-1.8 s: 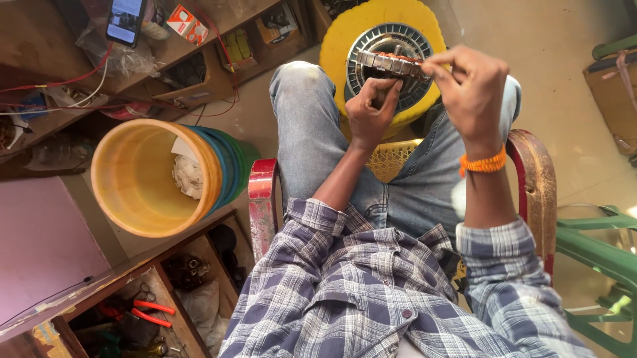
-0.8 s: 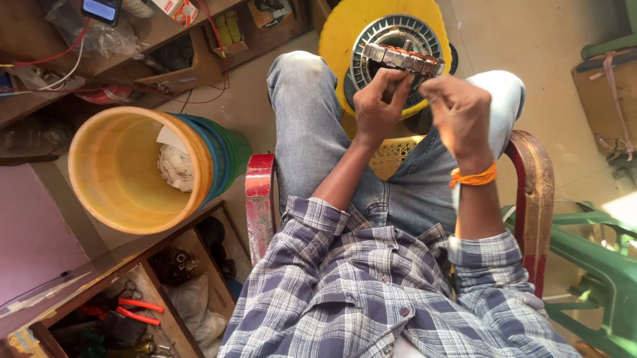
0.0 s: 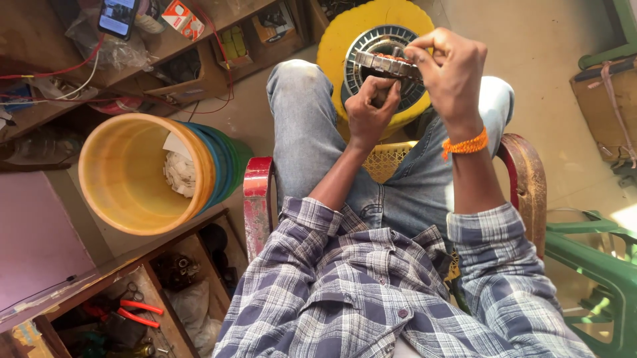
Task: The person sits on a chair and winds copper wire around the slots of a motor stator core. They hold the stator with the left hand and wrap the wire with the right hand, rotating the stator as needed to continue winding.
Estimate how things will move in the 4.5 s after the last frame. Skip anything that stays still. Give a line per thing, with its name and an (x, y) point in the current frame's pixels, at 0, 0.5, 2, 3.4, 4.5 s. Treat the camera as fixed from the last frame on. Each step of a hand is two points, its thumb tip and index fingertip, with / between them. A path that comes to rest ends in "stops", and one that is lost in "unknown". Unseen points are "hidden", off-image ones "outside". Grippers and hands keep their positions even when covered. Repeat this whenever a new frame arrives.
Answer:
thin copper wire: (404, 54) (435, 70) (423, 57) (410, 54) (411, 102)
left hand: (398, 84)/(393, 85) (407, 87)/(401, 86) (401, 83)/(397, 84) (397, 85)/(393, 84) (408, 92)/(408, 83)
right hand: (413, 50)/(416, 48) (443, 67)/(445, 67) (429, 50)/(432, 51) (418, 49)/(422, 49) (416, 107)/(416, 104)

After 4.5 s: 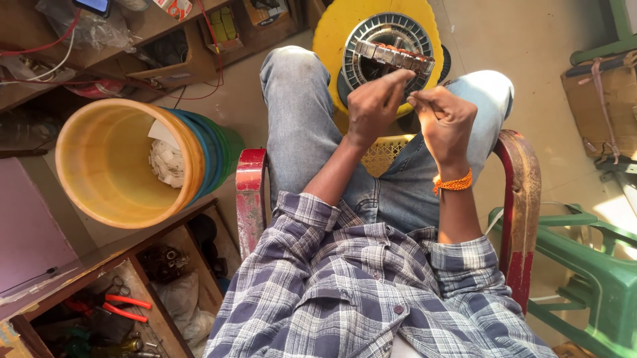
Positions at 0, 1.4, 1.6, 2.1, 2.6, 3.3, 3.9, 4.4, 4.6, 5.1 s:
thin copper wire: (409, 93) (414, 82) (407, 90) (413, 60) (415, 44) (411, 84) (420, 60) (415, 44) (410, 40) (439, 61)
right hand: (414, 99)/(413, 97) (420, 85)/(420, 84) (411, 95)/(412, 92) (423, 62)/(427, 62) (425, 38)/(427, 41) (416, 85)/(422, 85) (431, 59)/(435, 61) (422, 37)/(426, 37) (419, 34)/(424, 31) (444, 64)/(449, 64)

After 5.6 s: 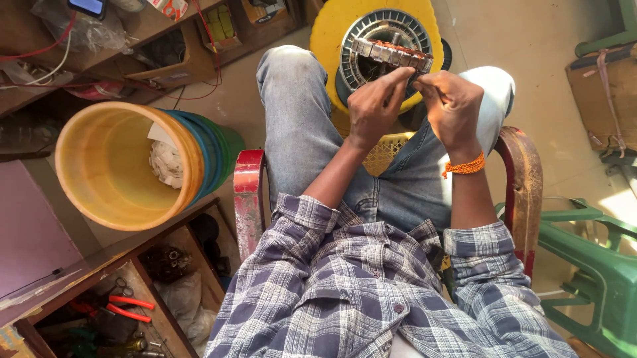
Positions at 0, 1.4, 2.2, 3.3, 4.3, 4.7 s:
thin copper wire: (415, 81) (420, 76) (427, 74) (408, 77) (437, 69) (409, 89)
right hand: (416, 81)/(420, 81) (430, 75)/(434, 74) (432, 73)/(438, 74) (416, 78)/(418, 76) (441, 65)/(448, 63) (411, 89)/(416, 89)

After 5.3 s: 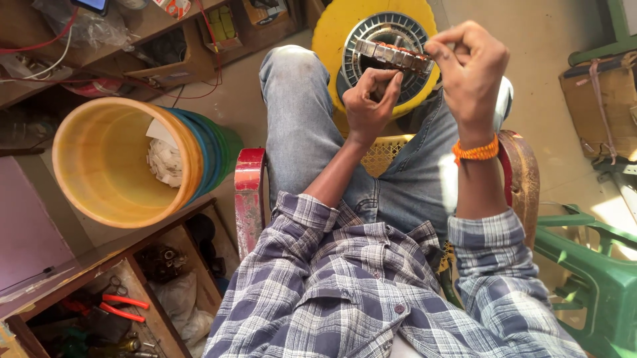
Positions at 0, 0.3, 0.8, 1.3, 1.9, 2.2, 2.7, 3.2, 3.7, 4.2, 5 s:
thin copper wire: (423, 50) (416, 42) (424, 84) (408, 103) (407, 46) (418, 46) (421, 86) (416, 92) (412, 32) (439, 68) (424, 74)
left hand: (399, 75)/(395, 75) (400, 74)/(397, 77) (403, 76)/(399, 77) (412, 92)/(411, 85) (397, 75)/(394, 73) (400, 74)/(398, 75) (407, 81)/(407, 72) (405, 81)/(401, 75) (395, 73)/(392, 75) (398, 73)/(394, 71) (406, 80)/(402, 72)
right hand: (430, 43)/(436, 45) (425, 37)/(428, 35) (428, 83)/(434, 84) (412, 106)/(416, 105) (417, 42)/(419, 42) (426, 41)/(430, 42) (424, 87)/(427, 86) (425, 97)/(427, 93) (422, 29)/(422, 25) (442, 66)/(447, 67) (437, 71)/(443, 72)

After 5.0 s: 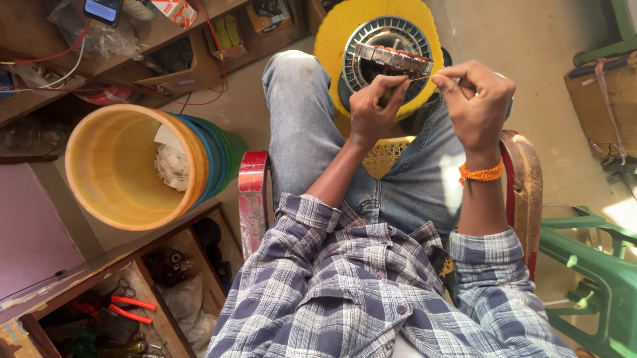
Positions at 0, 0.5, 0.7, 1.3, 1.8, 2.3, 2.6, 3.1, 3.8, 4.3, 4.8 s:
thin copper wire: (424, 78) (409, 42) (417, 41) (418, 86) (423, 89) (408, 43) (435, 46) (418, 84) (421, 41) (442, 54) (413, 95)
left hand: (407, 83)/(403, 76) (403, 78)/(399, 77) (405, 76)/(401, 78) (402, 78)/(400, 72) (405, 83)/(401, 77) (400, 73)/(396, 74) (404, 70)/(402, 68) (412, 84)/(416, 69) (400, 70)/(398, 68) (408, 74)/(404, 74) (414, 91)/(416, 80)
right hand: (436, 74)/(443, 76) (418, 36)/(423, 37) (425, 36)/(429, 38) (421, 86)/(425, 86) (429, 88)/(433, 88) (417, 36)/(419, 36) (440, 43)/(443, 45) (423, 86)/(424, 84) (428, 36)/(433, 35) (447, 51)/(451, 51) (419, 100)/(417, 97)

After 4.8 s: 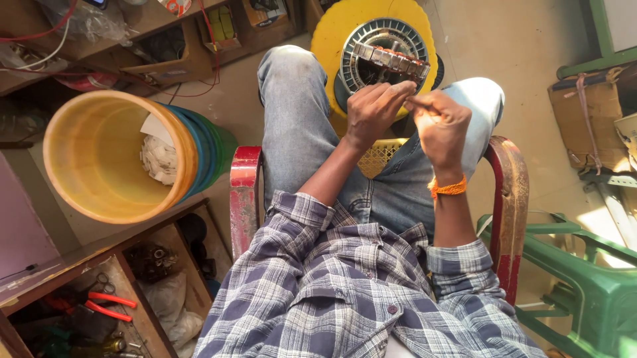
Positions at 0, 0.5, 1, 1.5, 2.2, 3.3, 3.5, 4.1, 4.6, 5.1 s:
thin copper wire: (408, 97) (420, 58) (435, 63) (407, 96) (406, 44) (406, 100) (416, 80) (428, 65) (404, 96) (409, 61)
left hand: (410, 93)/(412, 82) (397, 77)/(393, 76) (404, 77)/(399, 79) (408, 89)/(408, 78) (395, 78)/(390, 82) (405, 92)/(405, 83) (393, 80)/(389, 75) (397, 78)/(393, 80) (404, 87)/(402, 78) (395, 80)/(390, 78)
right hand: (414, 103)/(412, 99) (428, 54)/(433, 56) (436, 57)/(441, 58) (409, 98)/(415, 100) (414, 39)/(418, 40) (411, 102)/(413, 101) (427, 79)/(430, 80) (432, 62)/(435, 63) (407, 98)/(410, 97) (419, 63)/(424, 65)

